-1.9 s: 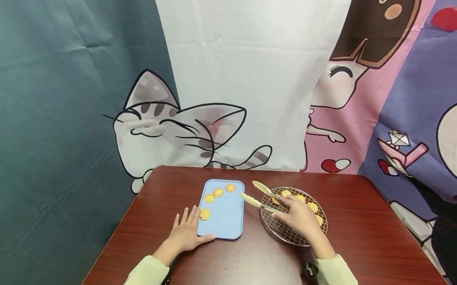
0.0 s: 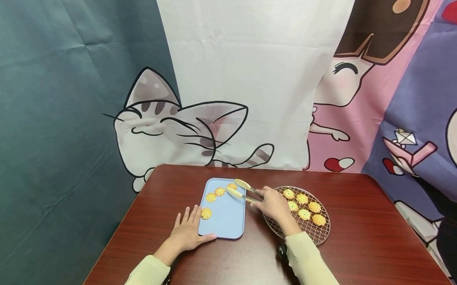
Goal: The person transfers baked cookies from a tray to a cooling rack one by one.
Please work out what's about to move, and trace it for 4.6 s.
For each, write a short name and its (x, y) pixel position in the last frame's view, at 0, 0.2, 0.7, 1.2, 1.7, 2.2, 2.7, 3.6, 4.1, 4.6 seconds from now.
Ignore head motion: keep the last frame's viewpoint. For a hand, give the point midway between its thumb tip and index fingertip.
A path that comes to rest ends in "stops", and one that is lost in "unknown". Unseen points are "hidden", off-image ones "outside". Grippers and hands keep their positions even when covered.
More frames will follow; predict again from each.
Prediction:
metal tongs with yellow tips: (248, 195) (248, 195) (248, 194) (247, 194) (248, 194) (248, 195) (248, 194) (250, 195) (257, 199) (264, 204)
yellow swirl cookie: (232, 186) (232, 186) (232, 186) (232, 186) (234, 185) (234, 185) (233, 186) (235, 186) (240, 189) (246, 193)
right hand: (253, 198) (252, 198) (252, 197) (251, 197) (251, 198) (251, 199) (251, 198) (254, 200) (261, 205) (271, 211)

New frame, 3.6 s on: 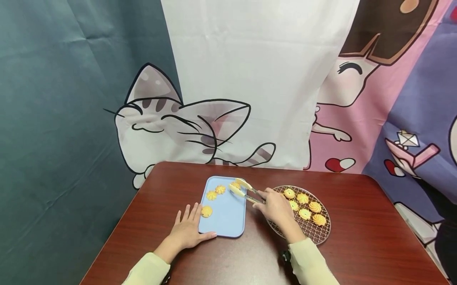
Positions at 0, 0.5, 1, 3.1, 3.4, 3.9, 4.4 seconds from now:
metal tongs with yellow tips: (251, 194) (258, 198) (265, 204) (293, 219) stops
yellow swirl cookie: (236, 185) (241, 188) (247, 192) (272, 202) (273, 203) stops
right hand: (255, 199) (262, 204) (272, 211) (298, 226) stops

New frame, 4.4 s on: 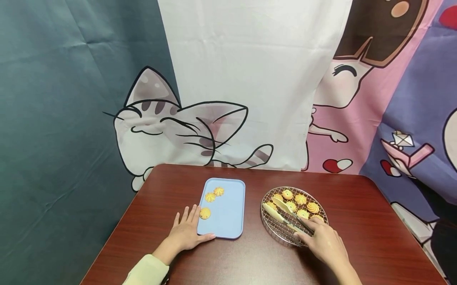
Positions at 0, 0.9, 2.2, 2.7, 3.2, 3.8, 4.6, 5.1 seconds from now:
metal tongs with yellow tips: (291, 220) (277, 213) (241, 197) (238, 196) (238, 196) (239, 197) (247, 201) (253, 206)
yellow swirl cookie: (219, 192) (219, 192) (219, 192) (219, 192) (219, 190) (221, 190) (226, 191) (229, 194)
right hand: (298, 227) (283, 218) (246, 201) (243, 200) (242, 200) (244, 201) (251, 207) (258, 212)

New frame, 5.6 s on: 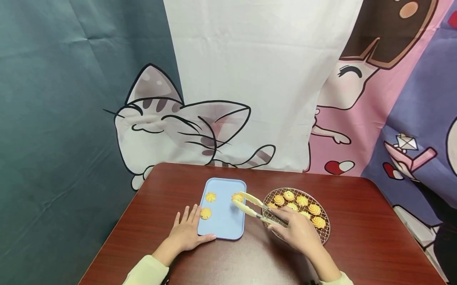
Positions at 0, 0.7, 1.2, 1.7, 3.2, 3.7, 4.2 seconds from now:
metal tongs with yellow tips: (263, 212) (281, 218) (293, 223) (300, 225) (310, 234) (313, 237) (314, 237)
yellow swirl cookie: (238, 198) (253, 201) (264, 203) (271, 206) (285, 215) (287, 219) (286, 222)
right hand: (270, 219) (287, 224) (299, 229) (306, 233) (320, 246) (323, 250) (325, 252)

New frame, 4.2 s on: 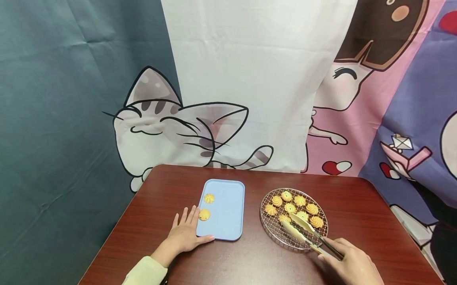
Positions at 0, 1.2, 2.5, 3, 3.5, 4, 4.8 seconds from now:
metal tongs with yellow tips: (311, 237) (300, 231) (277, 223) (271, 222) (264, 222) (256, 220) (244, 220)
right hand: (322, 251) (309, 240) (285, 229) (277, 227) (270, 226) (263, 226) (251, 225)

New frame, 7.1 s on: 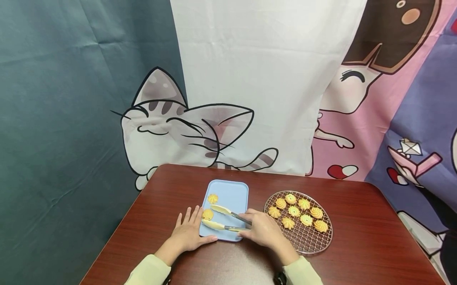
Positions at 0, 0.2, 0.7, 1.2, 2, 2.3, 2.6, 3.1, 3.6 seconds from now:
metal tongs with yellow tips: (232, 222) (232, 222) (231, 220) (231, 219) (233, 220) (235, 220) (237, 221) (241, 222) (246, 224)
yellow swirl cookie: (208, 215) (208, 215) (208, 215) (209, 213) (210, 213) (212, 213) (214, 212) (218, 213) (223, 214)
right hand: (236, 227) (235, 226) (235, 225) (235, 225) (238, 224) (240, 225) (241, 226) (246, 228) (252, 231)

